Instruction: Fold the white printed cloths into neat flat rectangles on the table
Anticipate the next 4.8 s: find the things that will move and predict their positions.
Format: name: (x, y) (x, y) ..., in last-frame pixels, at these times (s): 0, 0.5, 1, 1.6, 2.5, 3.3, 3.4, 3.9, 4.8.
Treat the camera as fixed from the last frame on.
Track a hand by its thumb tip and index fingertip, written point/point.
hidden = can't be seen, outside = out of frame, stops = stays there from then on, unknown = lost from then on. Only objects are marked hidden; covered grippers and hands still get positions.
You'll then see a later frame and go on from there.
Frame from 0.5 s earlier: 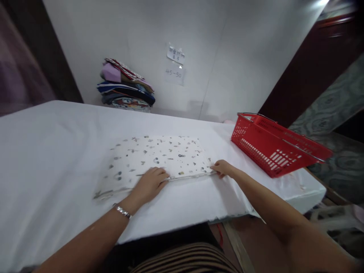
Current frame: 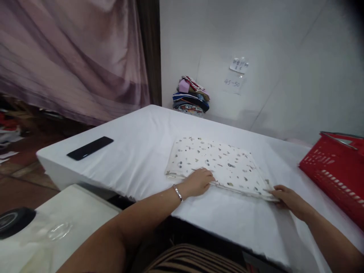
white printed cloth: (219, 163) (221, 166) (219, 167) (217, 168) (212, 166) (211, 166) (211, 167) (206, 166) (211, 163)
left hand: (208, 183)/(214, 182) (182, 177)/(184, 169) (171, 175)/(168, 176) (160, 176)/(163, 171) (184, 168)/(185, 157) (203, 149)/(200, 142) (203, 148)/(199, 141) (205, 149)/(203, 141) (205, 148)/(202, 140)
right hand: (264, 188)/(268, 189) (268, 191)/(271, 190) (269, 192)/(271, 190) (266, 193)/(267, 189) (241, 181)/(240, 172) (229, 152)/(231, 148) (229, 152)/(231, 147) (213, 148)/(214, 142) (230, 164)/(231, 155)

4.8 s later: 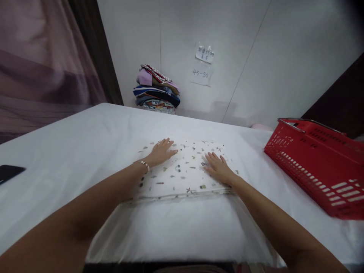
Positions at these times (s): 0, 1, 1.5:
left hand: (176, 153)/(173, 143) (175, 194)/(176, 191) (175, 195)/(177, 193)
right hand: (205, 166)/(206, 155) (211, 193)/(204, 188) (210, 190)/(205, 189)

